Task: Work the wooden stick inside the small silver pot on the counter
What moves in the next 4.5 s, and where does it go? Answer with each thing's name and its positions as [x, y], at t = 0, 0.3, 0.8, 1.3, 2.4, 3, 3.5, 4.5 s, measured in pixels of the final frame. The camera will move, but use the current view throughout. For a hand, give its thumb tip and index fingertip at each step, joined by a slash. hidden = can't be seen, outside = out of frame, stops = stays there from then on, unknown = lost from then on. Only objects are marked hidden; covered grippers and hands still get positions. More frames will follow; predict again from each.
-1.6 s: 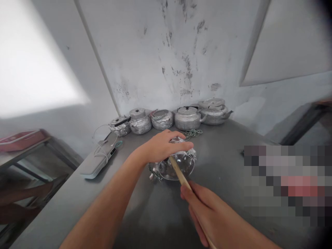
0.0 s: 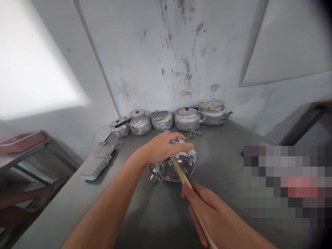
right hand: [186, 186]/[182, 212] [185, 186]/[181, 211] [186, 186]/[183, 213] [185, 184]/[182, 210] [185, 186]/[183, 213] [186, 185]/[189, 216] [180, 192]/[185, 209] [180, 190]/[187, 213]

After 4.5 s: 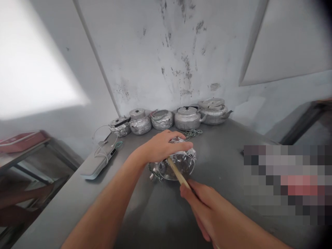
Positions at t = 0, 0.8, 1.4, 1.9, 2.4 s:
right hand: [180, 189]/[187, 212] [180, 184]/[184, 207] [183, 185]/[182, 203] [182, 183]/[183, 206] [185, 183]/[184, 206]

